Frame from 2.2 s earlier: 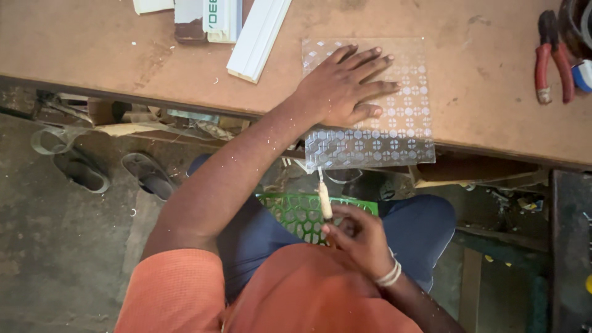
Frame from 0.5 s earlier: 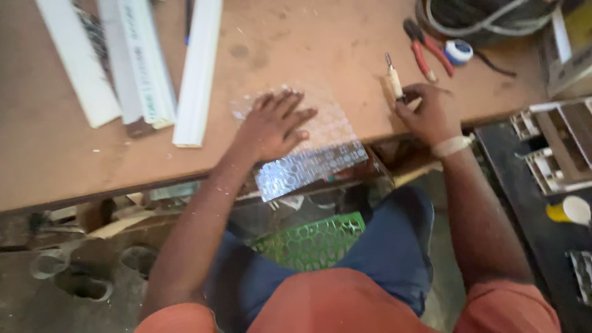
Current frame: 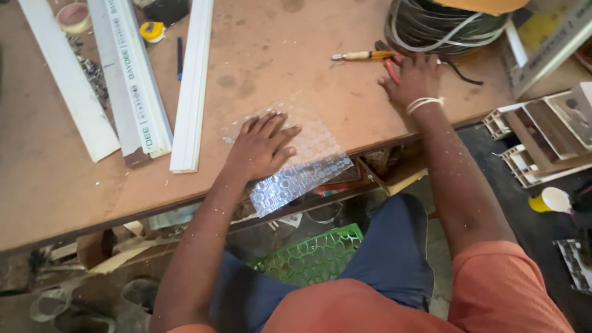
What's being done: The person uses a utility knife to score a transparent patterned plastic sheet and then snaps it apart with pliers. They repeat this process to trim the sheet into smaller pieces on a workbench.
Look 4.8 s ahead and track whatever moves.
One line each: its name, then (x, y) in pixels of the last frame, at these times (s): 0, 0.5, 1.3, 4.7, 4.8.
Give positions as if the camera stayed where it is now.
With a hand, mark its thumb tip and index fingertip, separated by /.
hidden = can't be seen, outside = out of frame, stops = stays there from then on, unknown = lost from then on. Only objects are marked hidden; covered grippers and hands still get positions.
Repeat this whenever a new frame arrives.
red-handled pliers: (389, 61) (407, 63) (321, 253) hidden hidden
right hand: (380, 72)/(403, 56) (403, 75)/(419, 75) (322, 257)/(316, 269) (412, 166)/(413, 155) (413, 160)/(413, 144)

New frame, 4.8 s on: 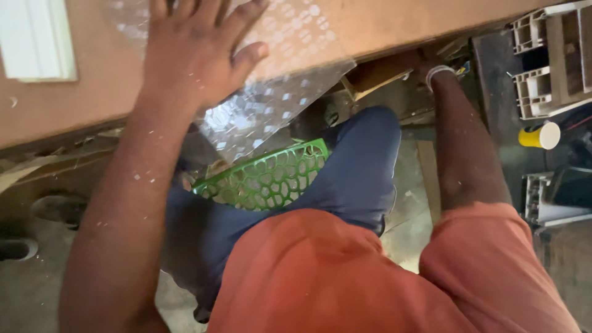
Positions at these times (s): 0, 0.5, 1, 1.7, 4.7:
transparent patterned sheet: (236, 51) (238, 57) (248, 47) (251, 45) (240, 52)
red-handled pliers: hidden (370, 99) (302, 181) (295, 176) (388, 91)
left hand: (256, 50)/(252, 6) (259, 49)/(248, 8) (283, 36)/outside (288, 33)/outside (277, 39)/(258, 1)
right hand: (397, 60)/(401, 36) (366, 105)/(367, 116) (315, 187)/(313, 188) (317, 179)/(324, 185) (386, 88)/(386, 98)

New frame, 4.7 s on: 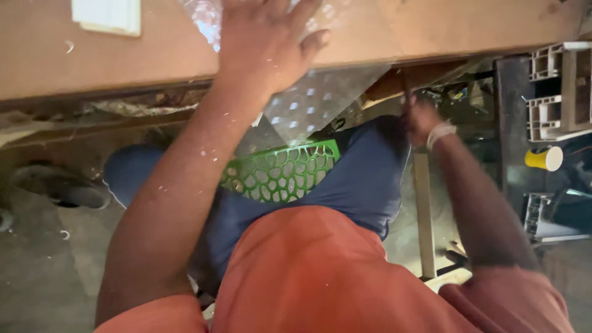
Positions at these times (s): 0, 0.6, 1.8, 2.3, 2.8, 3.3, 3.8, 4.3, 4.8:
transparent patterned sheet: (287, 42) (290, 38) (289, 42) (290, 64) (291, 60) stops
pen-shaped cutter with cream handle: hidden hidden hidden (374, 156) (358, 151) (359, 146) (351, 150) (351, 149) (345, 151)
red-handled pliers: (408, 102) (430, 86) outside hidden hidden hidden hidden hidden hidden
left hand: (325, 34)/outside (308, 42)/outside (316, 45)/outside (310, 62)/(311, 21) (305, 62)/(305, 23) (305, 61)/(312, 18) stops
right hand: (401, 100)/(399, 110) (416, 79)/(418, 82) unknown

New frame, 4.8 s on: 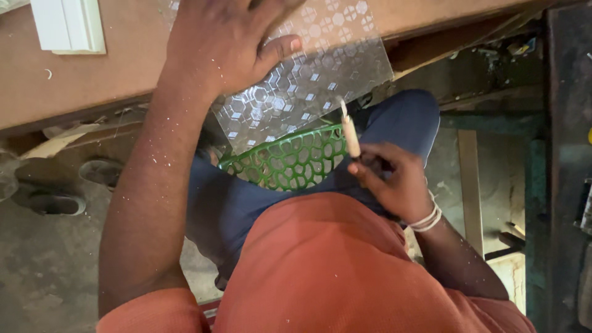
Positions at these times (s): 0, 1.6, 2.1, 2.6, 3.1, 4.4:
transparent patterned sheet: (273, 46) (277, 44) (279, 44) (281, 44) (282, 44) (272, 25)
pen-shaped cutter with cream handle: (352, 139) (337, 151) (323, 155) (311, 167) (297, 172) hidden
right hand: (353, 168)/(357, 152) (338, 182)/(342, 161) (329, 182)/(333, 164) (318, 191)/(321, 173) (306, 198)/(307, 179) outside

